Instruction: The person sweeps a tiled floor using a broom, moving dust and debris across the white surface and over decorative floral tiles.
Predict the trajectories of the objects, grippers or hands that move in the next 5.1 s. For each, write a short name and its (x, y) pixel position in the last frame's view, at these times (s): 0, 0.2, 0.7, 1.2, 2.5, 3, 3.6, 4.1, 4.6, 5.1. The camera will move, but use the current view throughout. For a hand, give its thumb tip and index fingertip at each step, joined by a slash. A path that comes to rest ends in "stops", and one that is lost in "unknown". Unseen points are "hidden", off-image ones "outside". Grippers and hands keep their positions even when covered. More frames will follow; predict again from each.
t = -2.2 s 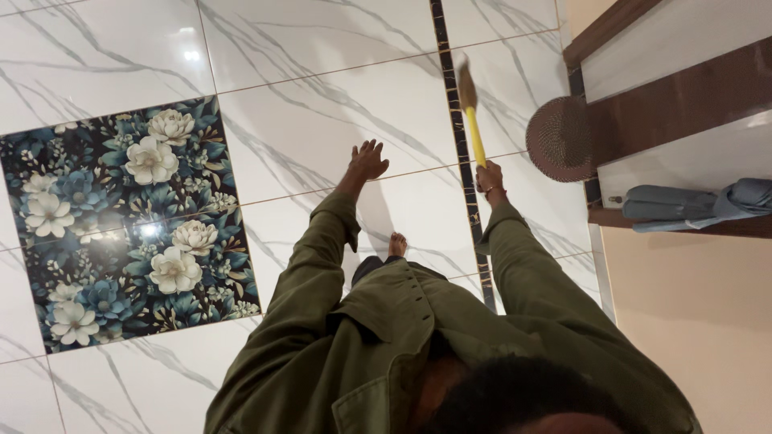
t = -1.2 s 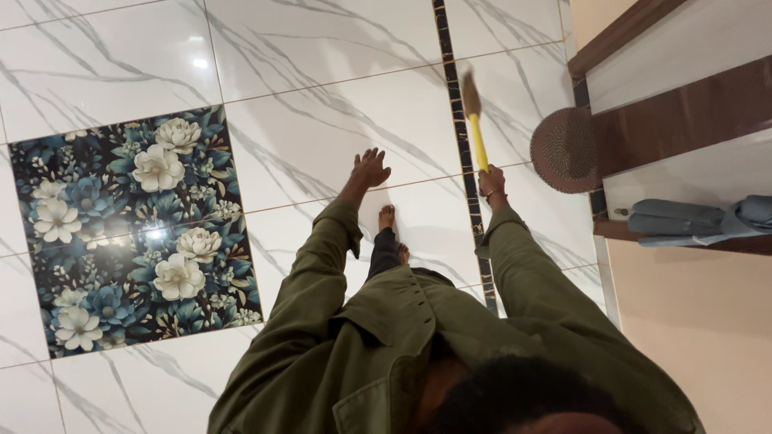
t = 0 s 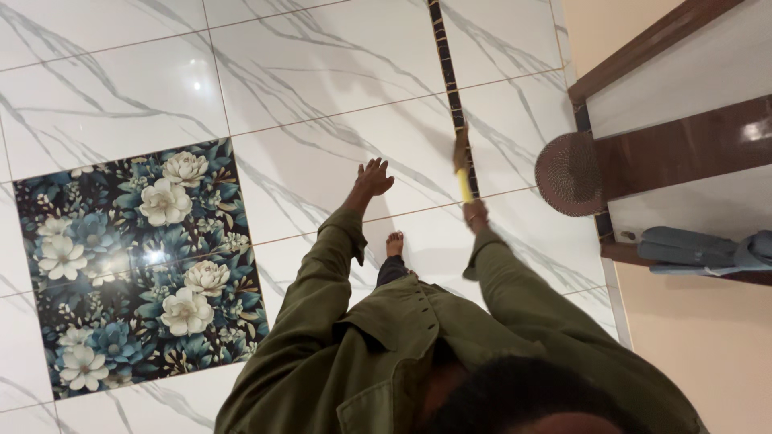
yellow-handled grass broom: (462, 174) (418, 181) (465, 103) (416, 143) (439, 64) (509, 78) (468, 36) (500, 78) (477, 32) (499, 53)
left hand: (395, 177)/(387, 156) (392, 167)/(384, 147) (388, 152)/(380, 133) (390, 140)/(383, 122) (408, 103)/(397, 88) (420, 97)/(410, 82) (432, 91)/(422, 76) (443, 86)/(434, 71) (442, 67)/(434, 51) (436, 45)/(428, 29)
right hand: (459, 199)/(466, 207) (428, 204)/(434, 209) (477, 156)/(477, 154) (436, 172)/(435, 177) (476, 103)/(475, 100) (510, 111)/(515, 115) (503, 81)/(500, 81) (505, 109)/(505, 116) (507, 76)/(506, 75) (506, 84)/(507, 92)

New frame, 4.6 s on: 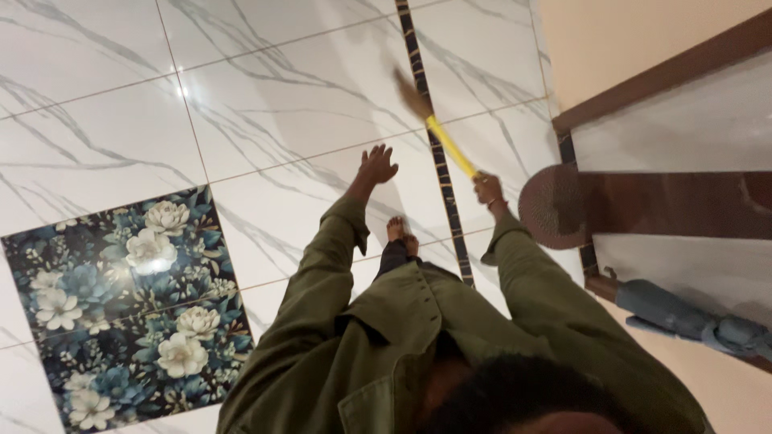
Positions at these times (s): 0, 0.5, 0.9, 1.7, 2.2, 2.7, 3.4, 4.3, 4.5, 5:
yellow-handled grass broom: (434, 125) (461, 138) (416, 98) (440, 122) (530, 67) (474, 114) (544, 93) (549, 68) (501, 92) (533, 9)
left hand: (399, 164)/(391, 144) (391, 144)/(384, 123) (394, 132)/(387, 111) (426, 118)/(416, 98) (447, 118)/(437, 98) (464, 121)/(452, 99) (483, 112)/(471, 92) (482, 92)/(470, 73) (478, 86)/(465, 66) (468, 67)/(455, 48)
right hand: (467, 173)/(467, 168) (468, 170)/(470, 178) (458, 136)/(458, 135) (473, 150)/(472, 158) (536, 109)/(541, 114) (510, 138)/(507, 142) (553, 121)/(555, 127) (552, 101)/(556, 107) (522, 116)/(522, 122) (554, 54)/(552, 60)

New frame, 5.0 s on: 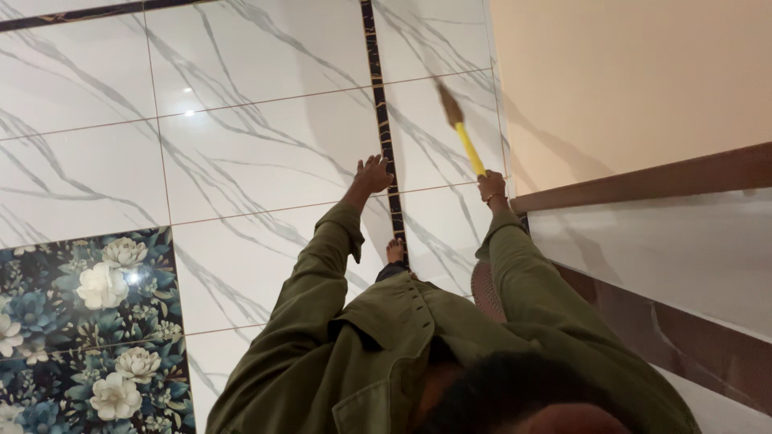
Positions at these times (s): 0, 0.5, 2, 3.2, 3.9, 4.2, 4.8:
yellow-handled grass broom: (461, 130) (419, 164) (494, 91) (492, 123) (508, 86) (474, 113) (486, 56)
left hand: (393, 176)/(386, 155) (394, 166)/(386, 144) (426, 138)/(414, 122) (446, 124)/(433, 107) (446, 110)/(433, 93) (438, 104)/(427, 87) (422, 94)/(411, 77)
right hand: (477, 173)/(478, 176) (443, 194)/(446, 198) (506, 126)/(511, 130) (501, 146)/(506, 149) (517, 119)/(523, 120) (489, 134)/(491, 140) (504, 89)/(508, 95)

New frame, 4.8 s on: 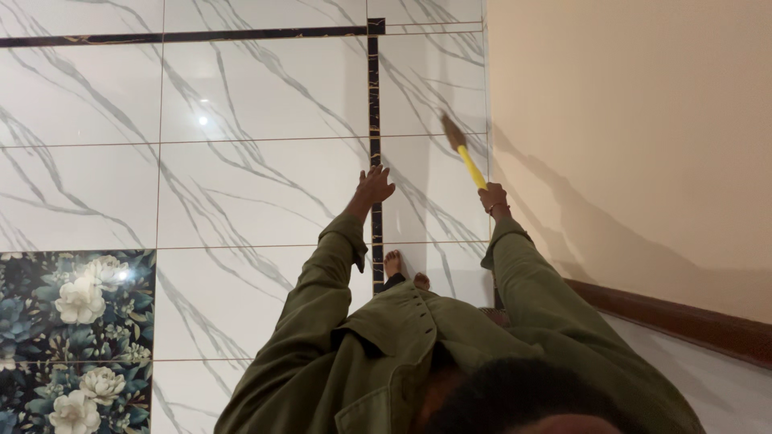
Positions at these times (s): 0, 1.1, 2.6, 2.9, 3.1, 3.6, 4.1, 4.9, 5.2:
yellow-handled grass broom: (463, 152) (381, 134) (394, 145) (435, 152) (403, 170) (429, 141) (389, 156) (389, 145) (384, 100)
left hand: (395, 184)/(388, 165) (410, 156)/(413, 180) (401, 185)/(396, 178) (417, 186)/(414, 174) (404, 189)/(397, 188) (415, 176)/(411, 182) (396, 178)/(390, 180) (385, 160)/(378, 162) (388, 138)/(383, 142)
right hand: (477, 186)/(482, 190) (399, 175)/(400, 180) (472, 134)/(479, 140) (475, 132)/(480, 137) (484, 132)/(489, 139) (490, 128)/(496, 133) (496, 125)/(501, 133) (482, 102)/(487, 107) (475, 87)/(483, 94)

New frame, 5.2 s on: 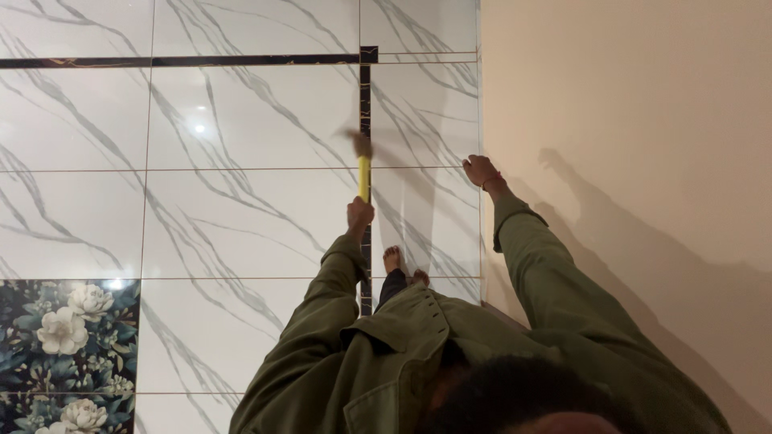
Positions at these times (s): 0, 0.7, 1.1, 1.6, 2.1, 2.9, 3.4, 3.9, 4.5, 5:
yellow-handled grass broom: (364, 163) (344, 172) (371, 132) (345, 168) (368, 127) (319, 117) (391, 131) (316, 99) (385, 120) (341, 74)
left hand: (368, 203)/(364, 204) (352, 196)/(344, 197) (370, 169)/(364, 164) (349, 190)/(340, 191) (362, 163)/(356, 162) (339, 152)/(334, 153) (372, 156)/(368, 155) (346, 134)/(339, 134) (373, 142)/(368, 141) (361, 111)/(356, 116)
right hand: (457, 157)/(466, 162) (454, 148)/(463, 147) (445, 140)/(454, 137) (444, 140)/(455, 133) (436, 133)/(446, 130) (440, 117)/(450, 110) (447, 108)/(457, 107) (452, 98)/(461, 95) (459, 90)/(468, 88) (459, 83)/(467, 80)

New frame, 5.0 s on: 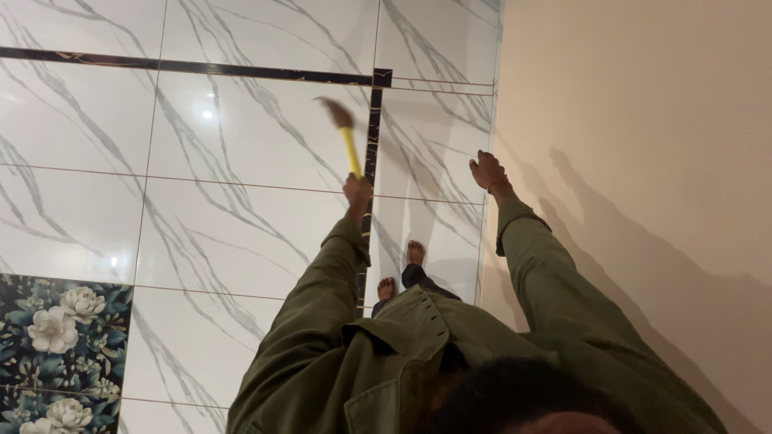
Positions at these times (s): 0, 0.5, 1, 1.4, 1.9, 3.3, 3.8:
yellow-handled grass broom: (346, 134) (419, 159) (337, 126) (441, 132) (356, 138) (385, 82) (397, 117)
left hand: (364, 173)/(358, 176) (397, 184)/(390, 178) (357, 161)/(351, 162) (413, 165)/(406, 161) (371, 166)/(363, 171) (384, 123)/(380, 122) (388, 141)/(384, 145)
right hand: (467, 158)/(477, 153) (476, 151)/(486, 147) (480, 142)/(490, 140) (486, 137)/(495, 133) (493, 133)/(502, 131) (478, 106)/(487, 104) (481, 99)/(491, 99)

